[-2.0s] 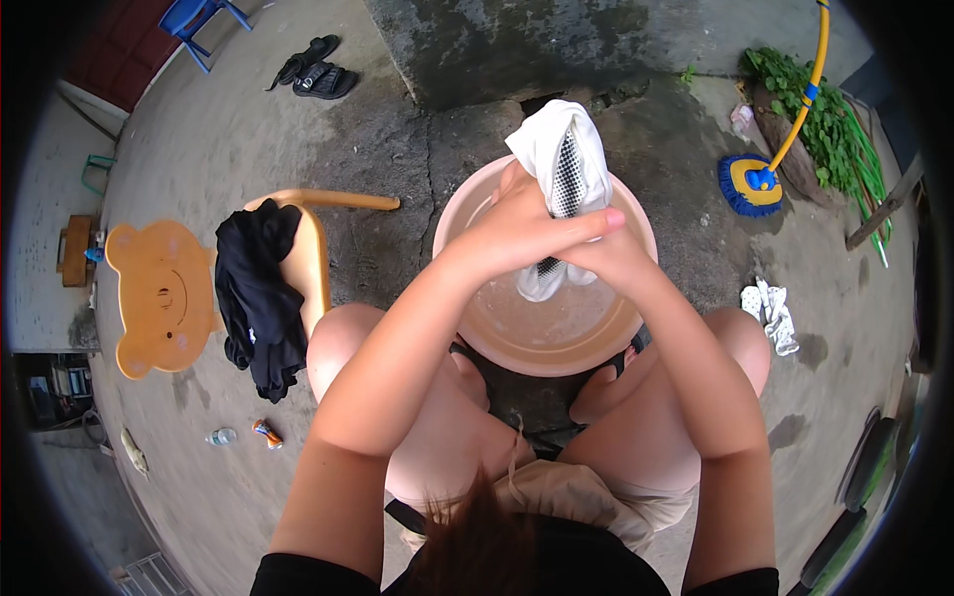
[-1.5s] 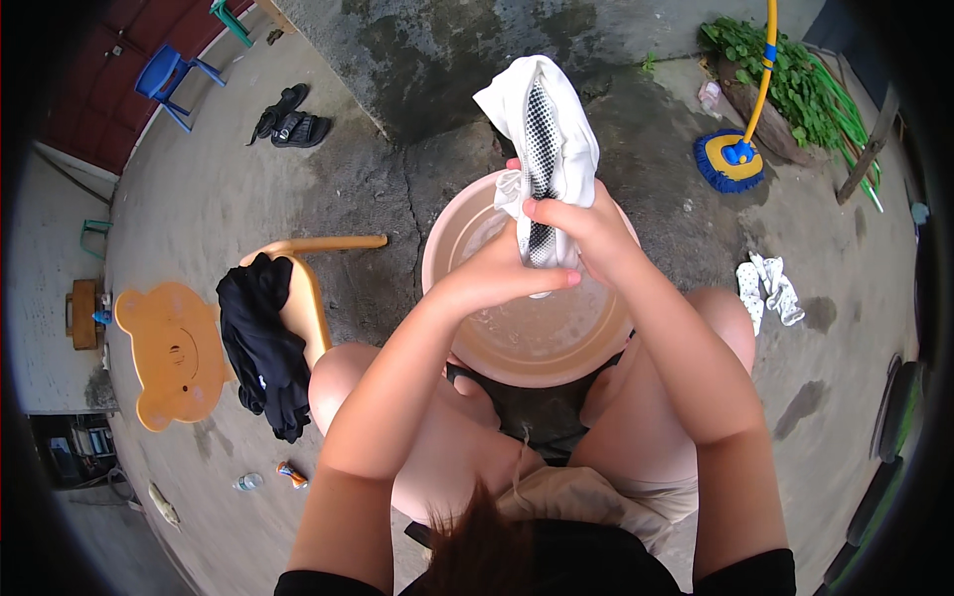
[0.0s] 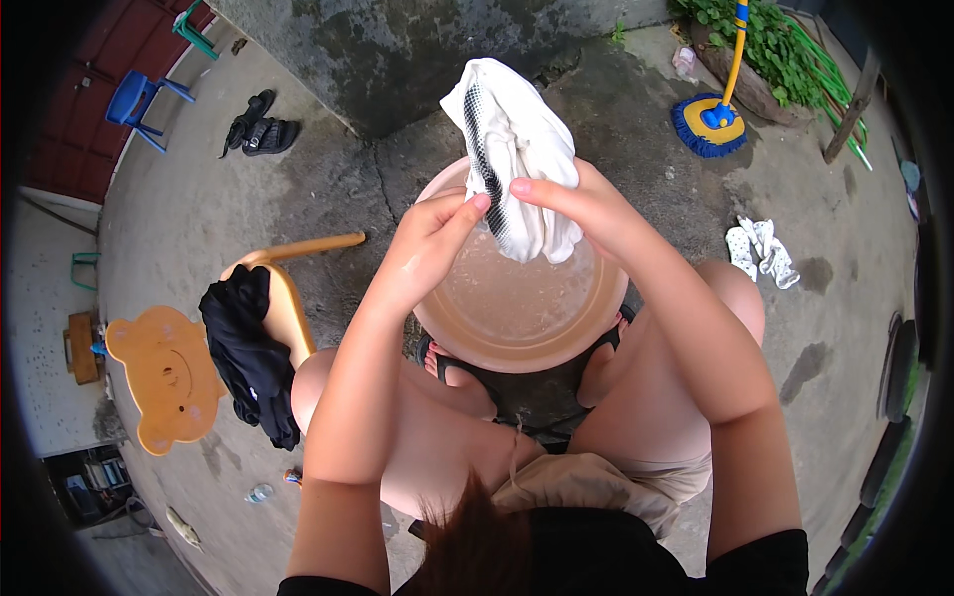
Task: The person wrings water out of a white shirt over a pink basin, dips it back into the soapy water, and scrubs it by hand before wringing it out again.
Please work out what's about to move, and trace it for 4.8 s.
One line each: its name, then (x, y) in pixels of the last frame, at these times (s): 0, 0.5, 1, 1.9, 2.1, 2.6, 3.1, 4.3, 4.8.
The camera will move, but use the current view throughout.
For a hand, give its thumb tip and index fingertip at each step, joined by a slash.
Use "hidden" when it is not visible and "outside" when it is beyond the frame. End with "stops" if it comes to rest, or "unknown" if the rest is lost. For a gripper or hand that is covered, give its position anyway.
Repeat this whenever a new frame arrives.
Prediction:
white shirt with black print: (517, 156) (452, 216) (464, 226) (522, 216) (498, 249) (517, 233) (539, 268) (505, 268) (479, 251)
left hand: (486, 200)/(494, 214) (342, 150)/(375, 150) (392, 155)/(447, 158) (496, 212)/(484, 227) (497, 203)/(496, 216) (486, 201)/(489, 197) (526, 229)/(520, 222) (494, 225)/(500, 214) (455, 184)/(455, 176)
right hand: (518, 185)/(503, 159) (570, 241)/(564, 198) (523, 285)/(506, 231) (550, 205)/(561, 188) (539, 255)/(559, 229) (541, 209)/(530, 213) (541, 207)/(523, 213) (509, 241)/(504, 214) (509, 237)/(516, 221)

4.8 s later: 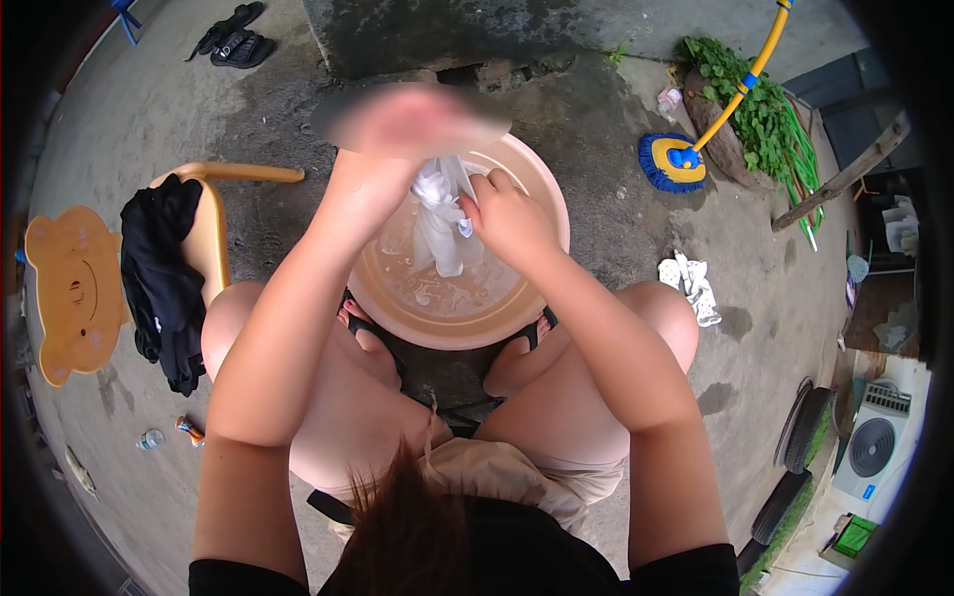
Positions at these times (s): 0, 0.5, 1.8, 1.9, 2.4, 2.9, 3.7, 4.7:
white shirt with black print: (438, 212) (429, 207) (446, 242) (439, 246) (444, 251) (457, 237) (493, 138) (444, 238)
left hand: (448, 133)/(450, 125) (416, 125)/(419, 115) (439, 302)/(429, 300) (431, 304)/(423, 303) (423, 290)/(418, 296) (395, 218)/(392, 223) (400, 43)/(396, 51) (419, 298)/(421, 293)
right hand: (466, 207)/(476, 194) (476, 221)/(479, 206) (462, 298)/(468, 288) (460, 300)/(463, 293) (489, 292)/(486, 286) (517, 237)/(514, 233) (621, 94)/(611, 81) (461, 295)/(464, 291)

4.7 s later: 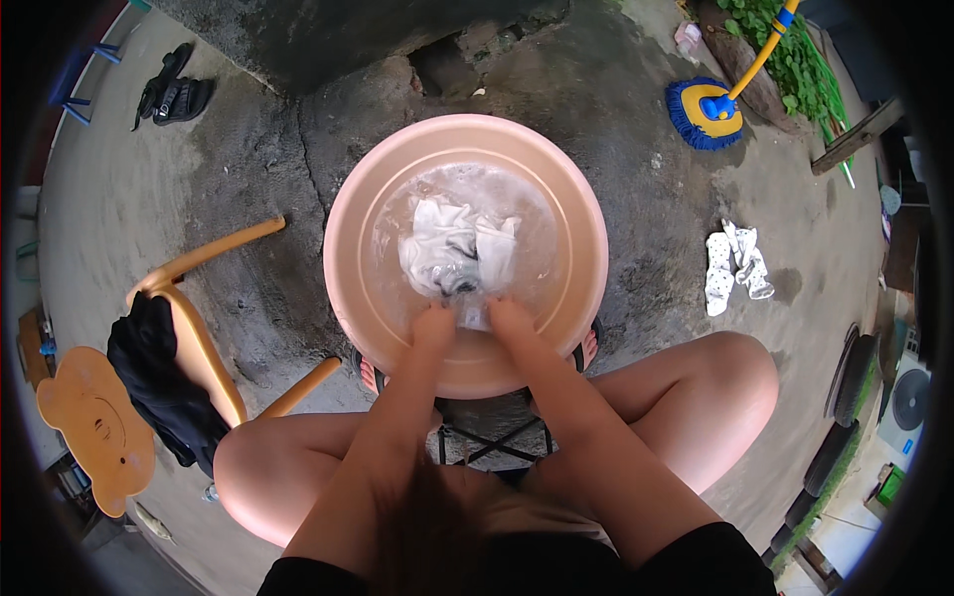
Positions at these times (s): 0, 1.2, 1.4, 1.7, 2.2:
white shirt with black print: (458, 249) (525, 323) (520, 317) (532, 327) (445, 295)
left hand: (443, 324)/(444, 315) (152, 248)/(211, 213) (156, 205)/(207, 174) (311, 254)/(333, 233) (306, 263)/(317, 243)
right hand: (489, 311)/(492, 305) (728, 233)/(689, 202) (748, 201)/(714, 122) (666, 185)/(642, 134) (566, 264)/(543, 236)

